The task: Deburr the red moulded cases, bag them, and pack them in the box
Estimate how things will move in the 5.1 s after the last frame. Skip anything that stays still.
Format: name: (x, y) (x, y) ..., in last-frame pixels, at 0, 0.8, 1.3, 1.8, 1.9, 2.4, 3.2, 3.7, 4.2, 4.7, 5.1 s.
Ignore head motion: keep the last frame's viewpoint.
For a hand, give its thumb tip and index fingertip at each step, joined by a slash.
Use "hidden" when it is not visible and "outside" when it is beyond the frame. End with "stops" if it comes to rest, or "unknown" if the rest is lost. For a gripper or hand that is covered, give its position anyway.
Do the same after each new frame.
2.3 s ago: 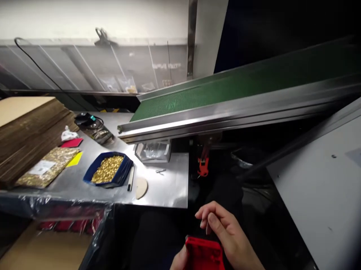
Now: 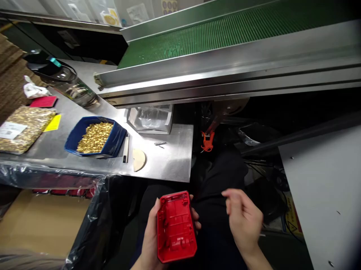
red and black moulded case: (176, 227) (174, 254) (186, 253) (191, 256) (191, 255) (190, 255) (181, 249) (175, 229) (190, 233) (190, 228) (191, 235)
small metal clippers: (161, 145) (178, 165) (181, 224) (185, 225) (188, 220) (184, 226) (170, 158) (163, 160) stops
left hand: (163, 199)/(192, 200) (154, 258)/(175, 209) (184, 248)/(189, 211) (191, 249)/(193, 215) (188, 247)/(192, 215) (184, 245)/(190, 212) (176, 245)/(179, 209) (178, 217)/(172, 203) (178, 198)/(193, 204) (195, 236)/(196, 208) (184, 214)/(196, 209)
right hand: (226, 194)/(219, 192) (180, 168)/(180, 167) (190, 235)/(180, 226) (194, 232)/(185, 227) (197, 229)/(188, 224) (194, 234)/(184, 222) (169, 164)/(170, 158) (188, 256)/(186, 244) (196, 263)/(195, 266) (195, 240)/(193, 249) (190, 231)/(189, 240)

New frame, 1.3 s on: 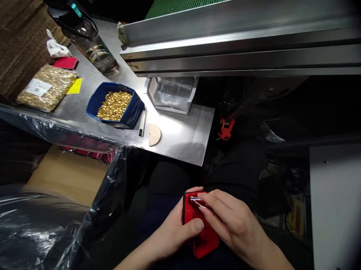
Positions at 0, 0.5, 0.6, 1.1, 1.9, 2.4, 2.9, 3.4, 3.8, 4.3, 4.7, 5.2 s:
red and black moulded case: (201, 227) (204, 230) (205, 229) (204, 229) (195, 221) (188, 203) (204, 210) (205, 206) (204, 211) (200, 198) (203, 210) (193, 203)
small metal clippers: (196, 200) (200, 202) (204, 198) (197, 203) (185, 138) (178, 138) stops
left hand: (203, 222)/(203, 190) (207, 224)/(206, 195) (205, 222)/(206, 194) (200, 219)/(204, 192) (192, 217)/(192, 187) (192, 193)/(185, 180) (194, 175)/(207, 185) (212, 214)/(212, 189) (199, 192)/(210, 190) (186, 177)/(199, 175) (199, 182)/(209, 187) (180, 174)/(198, 175)
right hand: (205, 212)/(195, 202) (210, 209)/(200, 204) (213, 208)/(204, 201) (208, 211)/(199, 199) (184, 143)/(186, 137) (201, 229)/(197, 218) (211, 238)/(207, 239) (209, 217)/(206, 224) (204, 208)/(200, 215) (204, 210)/(202, 214) (203, 203)/(199, 201) (206, 190)/(198, 194)

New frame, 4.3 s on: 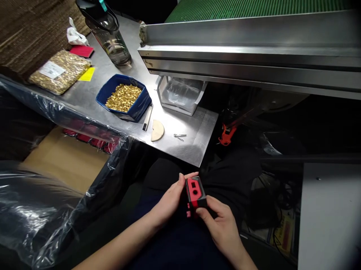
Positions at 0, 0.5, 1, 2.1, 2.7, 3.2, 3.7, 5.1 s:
red and black moulded case: (195, 195) (197, 206) (188, 199) (156, 199) (164, 205) (164, 204) (164, 203) (164, 200)
beige half-round pad: (157, 130) (157, 130) (157, 130) (178, 189) (175, 207) (176, 203) (176, 204) (166, 203)
left hand: (184, 173)/(196, 173) (197, 179)/(205, 185) (179, 170)/(196, 173) (148, 175)/(166, 177) (161, 178)/(172, 185) (163, 178)/(172, 185) (162, 178)/(171, 186) (165, 177)/(173, 186)
right hand: (198, 206)/(195, 211) (198, 200)/(194, 199) (202, 188)/(193, 191) (179, 195)/(173, 187) (177, 208)/(177, 209) (177, 206)/(176, 207) (178, 206)/(178, 208) (171, 206)/(174, 207)

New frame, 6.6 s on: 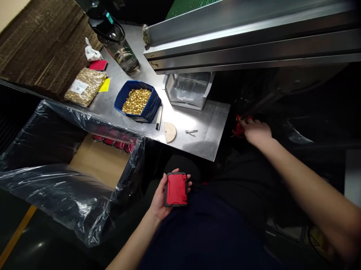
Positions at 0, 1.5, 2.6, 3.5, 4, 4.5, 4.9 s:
red and black moulded case: (176, 189) (183, 202) (187, 179) (205, 143) (203, 139) stops
orange air blow gun: (241, 126) (219, 190) (235, 131) (238, 122) stops
left hand: (167, 173)/(178, 171) (187, 227)/(185, 173) (181, 167)/(186, 160) (203, 133)/(199, 134) (192, 109)/(192, 110) (192, 79)/(188, 83) (187, 84)/(185, 97)
right hand: (242, 131)/(238, 125) (235, 190)/(240, 192) (242, 128)/(234, 124) (256, 136)/(250, 135) (255, 133)/(248, 133) (256, 131)/(248, 131) (244, 124)/(236, 123)

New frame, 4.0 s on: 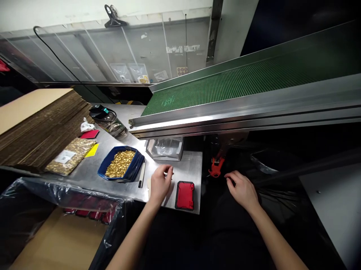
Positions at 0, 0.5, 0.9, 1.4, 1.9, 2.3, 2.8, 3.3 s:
red and black moulded case: (185, 195) (185, 195) (185, 195) (185, 195) (185, 195) (185, 195) (184, 196) (186, 254)
small clear plastic bag: hidden (172, 147) (168, 153) (189, 195) (189, 206) (175, 237) (172, 239) (181, 231)
left hand: (173, 167)/(173, 166) (171, 140)/(169, 143) (165, 152)/(165, 160) (181, 206)/(183, 200) (184, 207)/(182, 199) (164, 249)/(163, 251) (159, 247)/(151, 268) (170, 231)/(162, 253)
right hand: (230, 178)/(225, 178) (229, 177)/(224, 177) (214, 176)/(209, 175) (177, 196)/(182, 205) (193, 210)/(203, 223) (178, 225)/(182, 227) (186, 204)/(185, 207) outside

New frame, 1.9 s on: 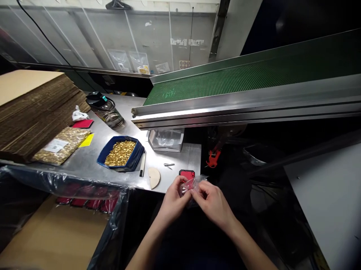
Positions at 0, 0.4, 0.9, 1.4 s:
red and black moulded case: (187, 178) (187, 178) (186, 181) (192, 226)
small clear plastic bag: (192, 188) (179, 216) (175, 219) (184, 211)
left hand: (188, 189)/(185, 183) (169, 227)/(168, 228) (163, 225)/(156, 244) (174, 212)/(167, 231)
right hand: (196, 191)/(206, 201) (182, 205)/(185, 208) (187, 189)/(185, 192) (206, 241)/(204, 244)

